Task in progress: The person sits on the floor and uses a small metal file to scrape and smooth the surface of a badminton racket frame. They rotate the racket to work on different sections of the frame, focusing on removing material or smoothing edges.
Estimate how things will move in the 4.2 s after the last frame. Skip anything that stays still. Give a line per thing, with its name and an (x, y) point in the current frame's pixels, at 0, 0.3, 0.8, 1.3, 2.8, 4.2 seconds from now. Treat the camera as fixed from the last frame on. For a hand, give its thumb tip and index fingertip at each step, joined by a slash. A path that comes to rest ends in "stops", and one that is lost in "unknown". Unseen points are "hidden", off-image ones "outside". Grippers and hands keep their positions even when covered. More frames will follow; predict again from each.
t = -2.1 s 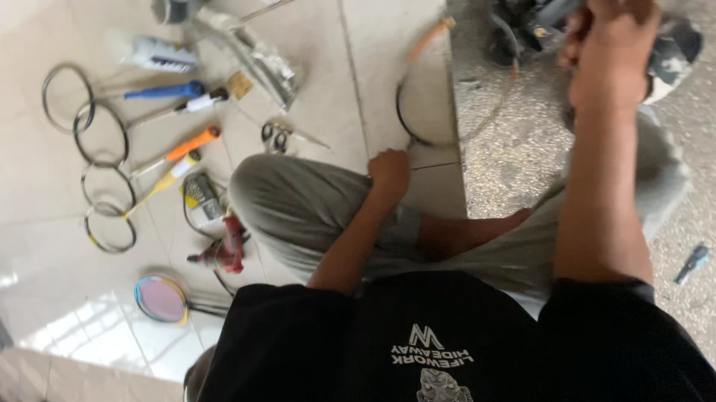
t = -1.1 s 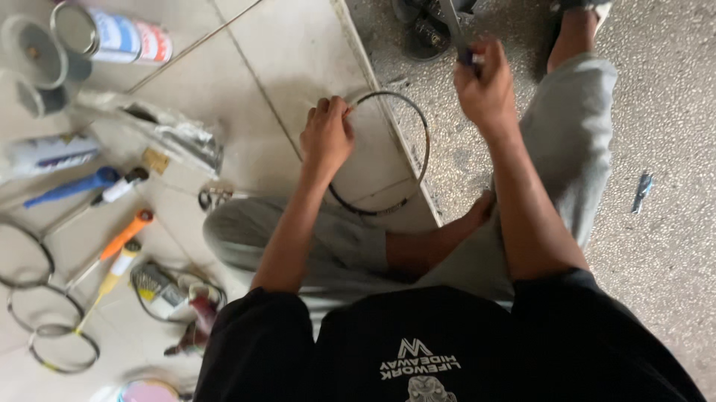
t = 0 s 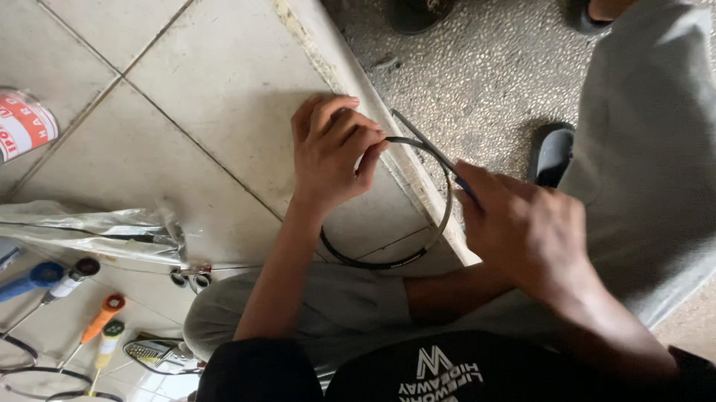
metal file with dark blue handle: (437, 157) (435, 158) (423, 150) (415, 137) (430, 142) (448, 150)
left hand: (385, 134)/(377, 142) (382, 137)/(379, 144) (383, 135)/(378, 141) (390, 130)/(384, 138) (391, 134)/(391, 138) (396, 132)/(395, 140)
right hand: (464, 194)/(459, 164) (458, 193)/(455, 164) (450, 178)/(438, 154) (444, 158)/(450, 168) (469, 164)/(466, 179) (472, 185)/(474, 182)

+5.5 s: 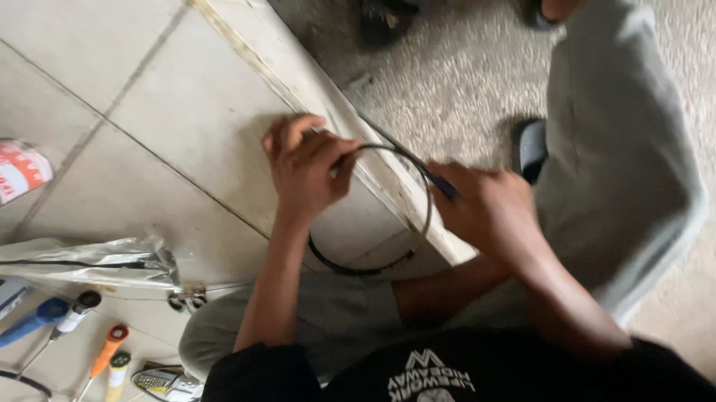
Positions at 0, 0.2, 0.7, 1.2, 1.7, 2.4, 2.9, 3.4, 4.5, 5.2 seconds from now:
metal file with dark blue handle: (409, 157) (418, 168) (414, 165) (408, 158) (409, 157) (419, 164) (407, 152) (409, 154) (411, 154) (426, 176)
right hand: (433, 187)/(430, 172) (442, 206)/(439, 187) (434, 196)/(427, 174) (425, 184)/(421, 168) (426, 195)/(424, 174) (446, 206)/(441, 185) (423, 196)/(422, 176) (425, 188)/(423, 170) (425, 192)/(426, 172) (439, 215)/(443, 192)

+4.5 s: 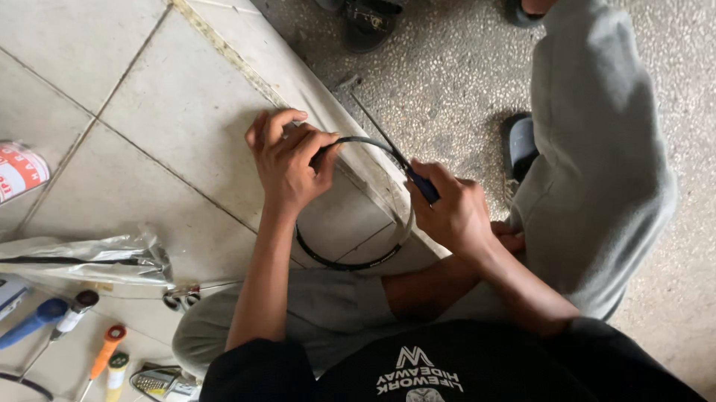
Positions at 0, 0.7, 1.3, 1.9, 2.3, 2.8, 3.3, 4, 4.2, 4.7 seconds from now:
black unstrung badminton racket frame: (355, 203) (354, 206) (354, 203) (351, 204) (352, 202) (350, 200) (338, 196) (336, 195) (337, 196) (342, 199)
metal file with dark blue handle: (395, 148) (411, 170) (406, 162) (410, 159) (400, 151) (381, 143) (366, 136) (370, 142) (362, 135) (374, 140)
right hand: (410, 186)/(411, 166) (425, 209)/(428, 185) (424, 202)/(425, 182) (425, 187)/(421, 165) (425, 181)/(418, 160) (405, 172)/(401, 156) (391, 157)/(383, 142) (397, 165)/(386, 144) (385, 149)/(380, 147) (396, 170)/(387, 146)

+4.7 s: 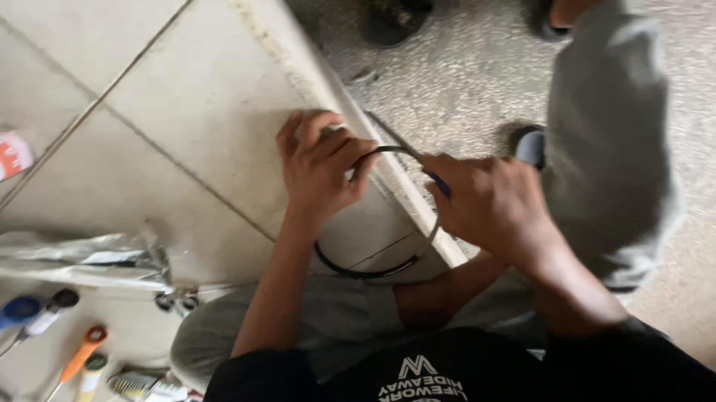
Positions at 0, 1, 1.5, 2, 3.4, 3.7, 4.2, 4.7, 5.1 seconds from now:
metal file with dark blue handle: (412, 152) (428, 163) (420, 155) (441, 173) (437, 169) (439, 174) (428, 164) (444, 183) (432, 165)
right hand: (433, 185)/(426, 159) (455, 200)/(449, 175) (444, 193)/(437, 171) (463, 215)/(459, 191) (454, 211)/(453, 190) (457, 215)/(457, 193) (436, 204)/(437, 180) (458, 228)/(459, 201) (444, 210)/(446, 181)

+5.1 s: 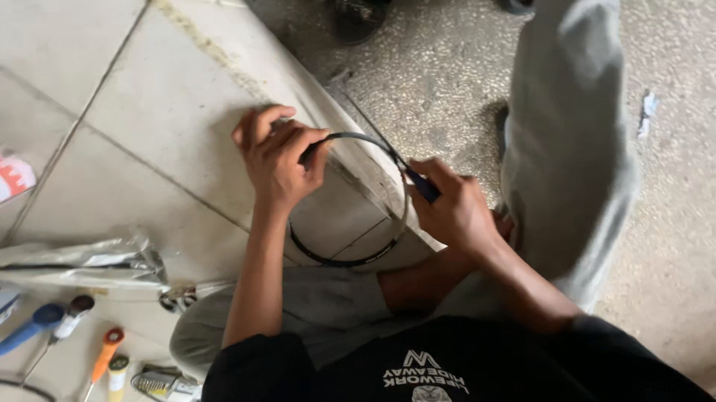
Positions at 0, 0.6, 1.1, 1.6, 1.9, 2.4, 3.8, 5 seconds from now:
black unstrung badminton racket frame: (348, 199) (348, 200) (345, 202) (342, 199) (340, 198) (332, 198) (325, 199) (337, 202)
metal file with dark blue handle: (393, 150) (390, 148) (403, 161) (393, 149) (389, 147) (370, 137) (344, 132) (378, 144)
right hand: (410, 193)/(408, 164) (402, 192)/(402, 168) (421, 208)/(419, 182) (418, 182)/(411, 158) (417, 178)/(405, 158) (392, 162)/(390, 146) (368, 155)/(371, 139) (407, 180)/(399, 156)

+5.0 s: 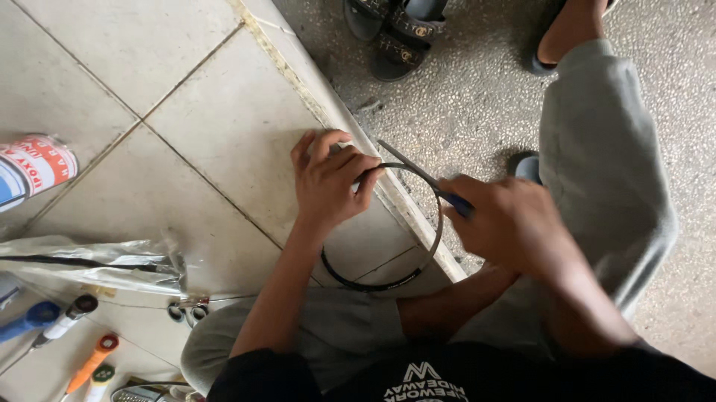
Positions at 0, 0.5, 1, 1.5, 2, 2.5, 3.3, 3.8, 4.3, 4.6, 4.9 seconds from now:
metal file with dark blue handle: (425, 176) (413, 165) (428, 180) (447, 197) (438, 188) (423, 173) (431, 178) (440, 197) (434, 187) (437, 196) (438, 194)
right hand: (450, 213)/(444, 190) (433, 198)/(429, 177) (446, 219)/(443, 197) (470, 234)/(461, 213) (457, 228)/(451, 201) (440, 211)/(435, 190) (441, 215)/(441, 190) (452, 244)/(451, 213) (445, 237)/(446, 209) (444, 238)/(447, 212) (448, 239)/(449, 214)

